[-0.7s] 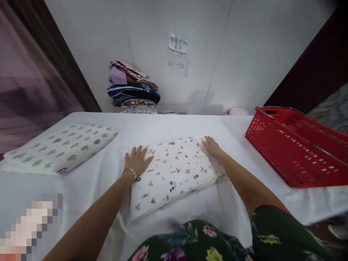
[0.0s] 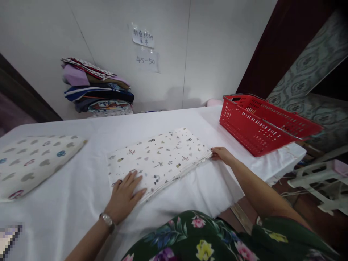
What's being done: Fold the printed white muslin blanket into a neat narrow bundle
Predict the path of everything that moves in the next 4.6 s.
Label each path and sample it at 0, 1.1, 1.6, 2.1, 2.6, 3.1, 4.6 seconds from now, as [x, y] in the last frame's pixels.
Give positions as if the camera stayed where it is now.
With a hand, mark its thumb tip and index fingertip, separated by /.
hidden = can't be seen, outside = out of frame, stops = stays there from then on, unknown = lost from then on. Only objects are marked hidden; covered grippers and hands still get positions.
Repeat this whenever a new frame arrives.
left hand: [142, 189]/[142, 177] [140, 209]/[139, 190] [141, 208]/[139, 190] [141, 209]/[139, 191] [135, 213]/[134, 195] [126, 219]/[131, 205] [163, 186]/[164, 185]
right hand: [211, 149]/[209, 150] [210, 150]/[212, 151] [207, 151]/[210, 154] [207, 153]/[212, 153] [208, 153]/[209, 149] [209, 153]/[208, 148] [192, 169]/[189, 169]

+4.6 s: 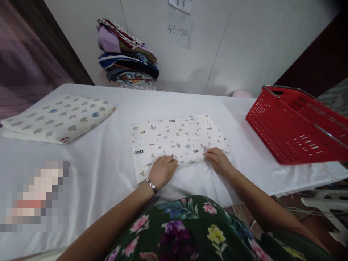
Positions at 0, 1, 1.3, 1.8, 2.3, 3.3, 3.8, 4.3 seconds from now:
left hand: [178, 165]/[177, 164] [177, 166]/[178, 164] [177, 166]/[178, 164] [177, 168]/[178, 167] [166, 163]/[167, 164] [154, 157]/[150, 146] [153, 157]/[150, 145] unknown
right hand: [208, 157]/[204, 156] [208, 156]/[205, 156] [208, 158]/[204, 157] [207, 158]/[201, 154] [192, 158]/[188, 148] [171, 127]/[174, 120] [181, 123]/[184, 117] [196, 121]/[199, 116]

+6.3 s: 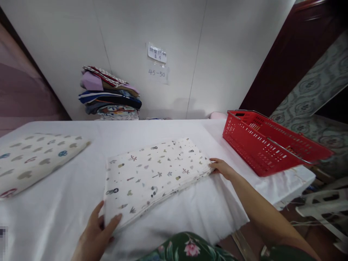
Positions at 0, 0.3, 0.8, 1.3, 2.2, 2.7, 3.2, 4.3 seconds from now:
white muslin blanket with small mixed prints: [158, 173] [159, 171] [158, 176] [161, 181] [165, 179] [162, 178] [155, 162] [156, 161]
left hand: [121, 209]/[105, 201] [120, 208]/[105, 201] [100, 217]/[86, 204] [94, 216]/[82, 208] [107, 158]/[110, 165] [111, 157]/[108, 158] [113, 143]/[107, 139] [127, 165]/[123, 158]
right hand: [209, 164]/[209, 160] [209, 157]/[207, 162] [208, 170]/[207, 165] [205, 172]/[209, 163] [193, 147]/[196, 144] [188, 143]/[189, 140] [177, 135]/[181, 131] [176, 151]/[177, 146]

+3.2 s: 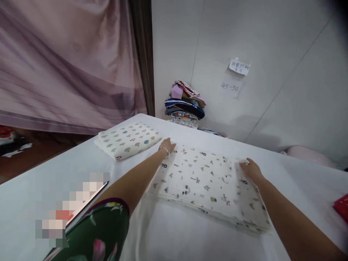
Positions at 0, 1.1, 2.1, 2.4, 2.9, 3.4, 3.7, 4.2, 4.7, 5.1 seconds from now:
white muslin blanket with small mixed prints: [206, 181] [209, 183] [207, 187] [207, 190] [202, 188] stops
left hand: [177, 144]/[174, 139] [182, 173]/[180, 162] [158, 181]/[155, 176] [160, 178]/[156, 173] [155, 170]/[156, 170] [157, 171]/[158, 173] [157, 173]/[158, 174] [158, 175]/[159, 174] [160, 179]/[159, 172] [157, 184]/[159, 173]
right hand: [241, 162]/[246, 157] [236, 183]/[238, 176] [188, 208]/[189, 192] [183, 206]/[185, 189] [156, 193]/[158, 179] [160, 193]/[159, 180] [157, 195]/[159, 181] [157, 192]/[159, 190] [160, 189]/[160, 192] [160, 187]/[161, 193]

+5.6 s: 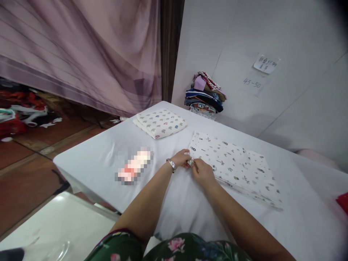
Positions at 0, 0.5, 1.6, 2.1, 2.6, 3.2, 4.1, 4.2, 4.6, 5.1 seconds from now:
white muslin blanket with small mixed prints: [232, 165] [232, 165] [232, 165] [232, 165] [230, 162] [224, 160] [224, 160] [224, 160] [223, 160] [224, 164]
left hand: [191, 159]/[191, 152] [193, 159]/[191, 151] [195, 159]/[191, 151] [192, 157]/[186, 152] [189, 160]/[188, 149] [185, 158]/[185, 149] [188, 157]/[185, 150] [188, 157]/[185, 150] [191, 157]/[184, 149] [185, 159]/[180, 150]
right hand: [193, 164]/[192, 163] [195, 164]/[193, 162] [194, 165]/[192, 163] [192, 166]/[190, 162] [195, 170]/[191, 163] [236, 188]/[236, 176] [274, 189]/[275, 188] [273, 188]/[275, 189] [273, 188]/[275, 187] [274, 199]/[277, 195]

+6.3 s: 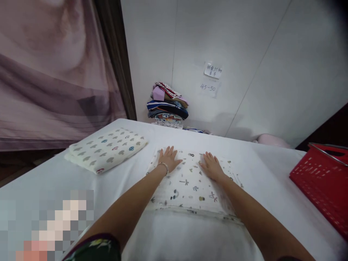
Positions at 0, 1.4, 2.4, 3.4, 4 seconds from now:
right hand: [201, 163]/[204, 155] [218, 165]/[221, 160] [262, 212]/[260, 206] [252, 203]/[249, 205] [251, 211]/[251, 204]

